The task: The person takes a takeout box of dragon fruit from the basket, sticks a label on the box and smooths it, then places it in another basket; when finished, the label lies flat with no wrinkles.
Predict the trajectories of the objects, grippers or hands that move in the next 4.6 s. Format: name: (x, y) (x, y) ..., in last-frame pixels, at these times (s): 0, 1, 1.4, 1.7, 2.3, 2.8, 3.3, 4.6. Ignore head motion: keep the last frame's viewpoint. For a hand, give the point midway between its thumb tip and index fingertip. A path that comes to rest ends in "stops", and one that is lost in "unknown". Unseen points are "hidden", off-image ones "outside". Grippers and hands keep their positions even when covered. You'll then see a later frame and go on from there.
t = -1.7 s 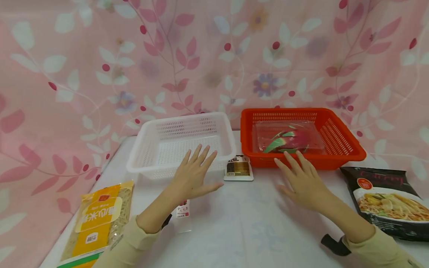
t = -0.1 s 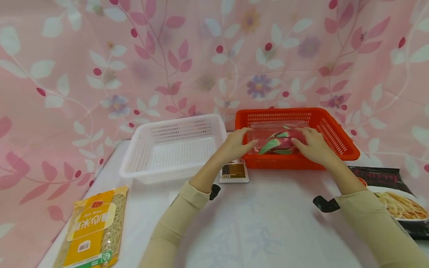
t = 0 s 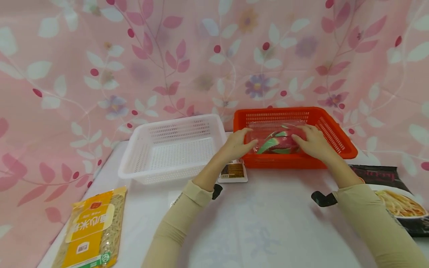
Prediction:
clear takeout box of dragon fruit: (278, 138) (276, 138) (276, 138) (277, 138) (278, 138) (281, 135) (283, 131) (262, 132)
left hand: (254, 135) (261, 135) (262, 135) (262, 135) (259, 133) (260, 129) (258, 125) (232, 118)
right hand: (294, 131) (297, 131) (296, 132) (295, 132) (297, 131) (303, 125) (303, 120) (291, 124)

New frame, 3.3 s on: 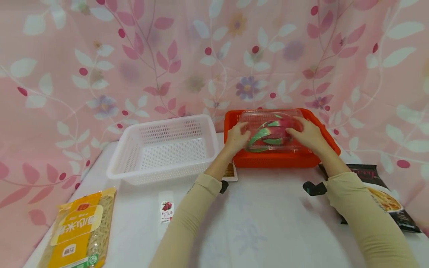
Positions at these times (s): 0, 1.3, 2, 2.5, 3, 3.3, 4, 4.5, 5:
clear takeout box of dragon fruit: (271, 132) (250, 132) (237, 155) (228, 180) (225, 197) (226, 200) stops
left hand: (248, 126) (221, 119) (200, 148) (190, 180) (191, 200) (193, 204) (194, 206) (166, 204) (164, 205)
right hand: (290, 121) (277, 125) (270, 153) (262, 178) (257, 193) (255, 199) (252, 202) (253, 194) (257, 190)

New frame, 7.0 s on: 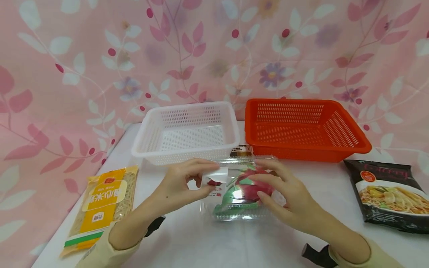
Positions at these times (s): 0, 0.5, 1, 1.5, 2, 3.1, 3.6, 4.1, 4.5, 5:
white label with red fruit print: (214, 188) (236, 200) (244, 197) (240, 197) (234, 196) (249, 183) (249, 179) (247, 178) stops
white label backing strip: (214, 190) (236, 205) (244, 200) (239, 200) (221, 192) (179, 191) (172, 198) stops
left hand: (215, 180) (238, 191) (246, 191) (245, 194) (234, 193) (186, 189) (175, 199) (202, 178) (243, 186) (245, 184)
right hand: (252, 187) (240, 195) (246, 188) (247, 189) (244, 194) (250, 181) (250, 180) (246, 179) (245, 176) (246, 175)

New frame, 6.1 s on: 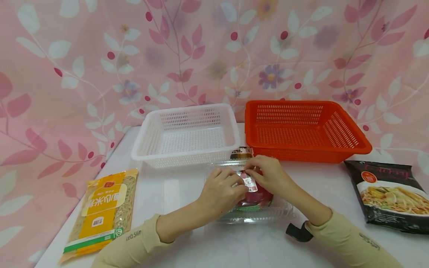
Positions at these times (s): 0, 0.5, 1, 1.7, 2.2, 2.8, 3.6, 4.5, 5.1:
clear takeout box of dragon fruit: (245, 191) (245, 191) (245, 191) (245, 191) (245, 191) (245, 191) (246, 192) (236, 187) (222, 165)
white label with red fruit print: (248, 181) (248, 182) (247, 181) (246, 179) (246, 180) (246, 180) (245, 182) (237, 178) (221, 156)
left hand: (245, 191) (244, 191) (244, 194) (259, 206) (256, 205) (217, 182) (219, 186) (212, 188) (194, 164)
right hand: (244, 174) (244, 174) (244, 173) (245, 171) (249, 175) (270, 181) (269, 186) (263, 185) (250, 166)

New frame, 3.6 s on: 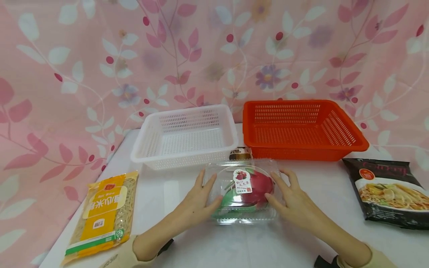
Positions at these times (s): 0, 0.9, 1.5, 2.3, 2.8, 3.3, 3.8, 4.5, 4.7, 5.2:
clear takeout box of dragon fruit: (243, 191) (233, 186) (219, 164) (196, 134) (188, 129) (186, 129) (186, 134) (187, 137) stops
white label with red fruit print: (243, 182) (234, 178) (218, 156) (194, 124) (187, 116) (185, 116) (186, 125) (186, 129) stops
left hand: (217, 186) (210, 188) (191, 164) (166, 129) (161, 120) (159, 120) (162, 128) (164, 132) (164, 134) (166, 136)
right hand: (266, 185) (260, 184) (247, 165) (219, 128) (210, 118) (206, 118) (205, 126) (205, 130) (205, 132) (205, 135)

